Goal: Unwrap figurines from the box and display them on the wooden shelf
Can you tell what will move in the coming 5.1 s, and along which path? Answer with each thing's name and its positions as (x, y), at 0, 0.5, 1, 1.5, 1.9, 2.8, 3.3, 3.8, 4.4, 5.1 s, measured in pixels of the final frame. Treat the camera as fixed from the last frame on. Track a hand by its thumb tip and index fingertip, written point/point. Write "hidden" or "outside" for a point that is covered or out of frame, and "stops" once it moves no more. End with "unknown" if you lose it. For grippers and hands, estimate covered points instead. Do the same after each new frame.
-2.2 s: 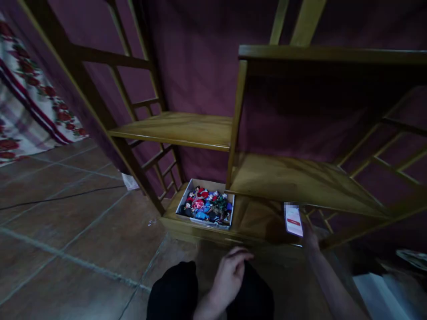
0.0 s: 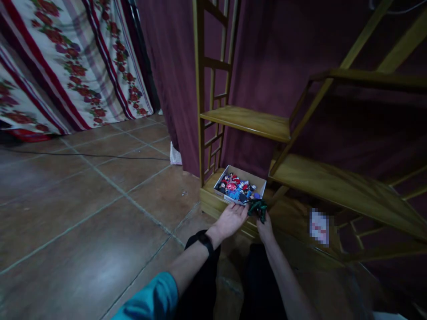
green and brown monster figurine: (256, 209) (265, 218) (266, 222) (257, 211) (253, 203) (249, 199) (248, 199) (243, 194) (247, 198) (243, 193)
left hand: (247, 216)/(250, 207) (248, 228)/(256, 217) (248, 231)/(258, 221) (248, 218)/(252, 214) (252, 212)/(248, 208) (244, 203)/(241, 198) (245, 202)/(245, 201) (243, 197)/(236, 197) (247, 200)/(241, 200) (242, 196)/(240, 195)
right hand: (251, 212)/(253, 205) (261, 219)/(258, 208) (264, 224)/(263, 210) (260, 218)/(261, 209) (258, 214)/(257, 209) (252, 212)/(250, 205) (250, 207)/(246, 203) (250, 205)/(249, 201) (258, 203)/(257, 202) (251, 205)/(253, 203)

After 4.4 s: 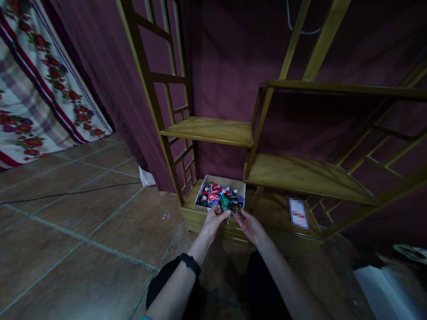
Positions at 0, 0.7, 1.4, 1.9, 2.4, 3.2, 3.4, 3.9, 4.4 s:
left hand: (229, 212)/(223, 212) (223, 208)/(222, 207) (223, 208)/(223, 208) (224, 208)/(226, 206) (225, 210)/(224, 205) (226, 211)/(224, 204) (227, 213)/(225, 205) (230, 218)/(228, 218) (231, 220)/(232, 220)

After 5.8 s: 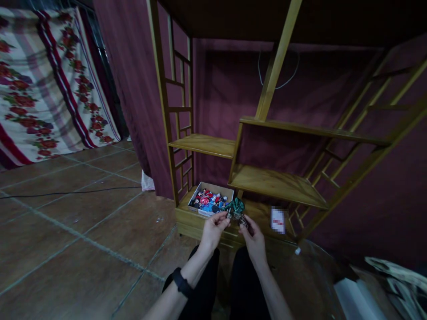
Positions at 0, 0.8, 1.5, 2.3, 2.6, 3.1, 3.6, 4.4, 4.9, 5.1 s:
green and brown monster figurine: (237, 211) (255, 220) (252, 200) (268, 196) (270, 199) (264, 190) (266, 194) (279, 205) (286, 213) (286, 214)
left hand: (232, 221)/(230, 214) (246, 237)/(247, 227) (245, 210)/(242, 205) (263, 209)/(258, 203) (259, 210)/(258, 204) (258, 202)/(253, 197) (259, 205)/(260, 202) (267, 220)/(275, 210) (274, 228)/(283, 219) (273, 228)/(282, 220)
right hand: (243, 227)/(245, 216) (254, 230)/(252, 222) (262, 218)/(262, 207) (266, 207)/(266, 198) (272, 206)/(273, 198) (273, 206)/(274, 197) (270, 208)/(269, 200) unknown

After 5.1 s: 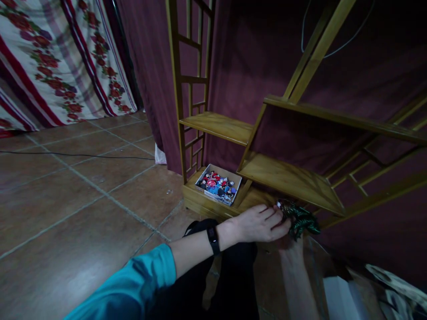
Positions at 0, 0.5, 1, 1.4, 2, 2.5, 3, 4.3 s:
green and brown monster figurine: (298, 218) (290, 195) (294, 185) (299, 181) (317, 181) (325, 186) (343, 200) (329, 182)
left hand: (279, 230)/(292, 224) (276, 203)/(276, 205) (284, 196)/(279, 187) (287, 191)/(282, 182) (313, 194)/(303, 184) (324, 202)/(311, 189) (336, 222)/(333, 205) (319, 193)/(317, 187)

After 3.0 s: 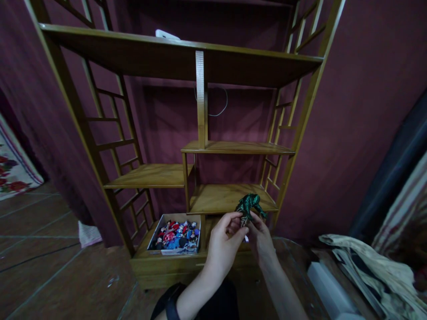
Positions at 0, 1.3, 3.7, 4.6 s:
green and brown monster figurine: (250, 208) (241, 198) (187, 256) (194, 260)
left hand: (246, 229)/(243, 216) (235, 211)/(235, 206) (185, 274)/(183, 271) (184, 277)/(187, 265)
right hand: (247, 221)/(246, 210) (249, 212)/(247, 203) (193, 266)/(195, 258) (192, 266)/(194, 259)

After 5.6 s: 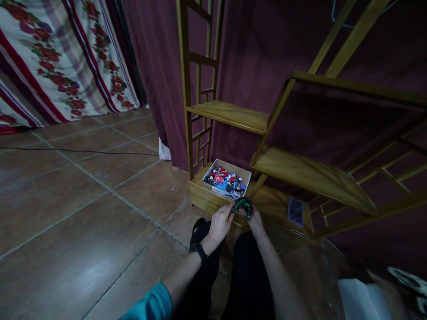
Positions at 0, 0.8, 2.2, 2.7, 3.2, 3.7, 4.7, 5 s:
green and brown monster figurine: (243, 208) (246, 208) (247, 214) (236, 200) stops
right hand: (241, 210)/(242, 203) (242, 211)/(242, 204) (247, 217)/(247, 208) (243, 211)/(242, 206) (241, 213)/(238, 207) (241, 213)/(239, 209) (245, 212)/(241, 207) (243, 216)/(240, 208)

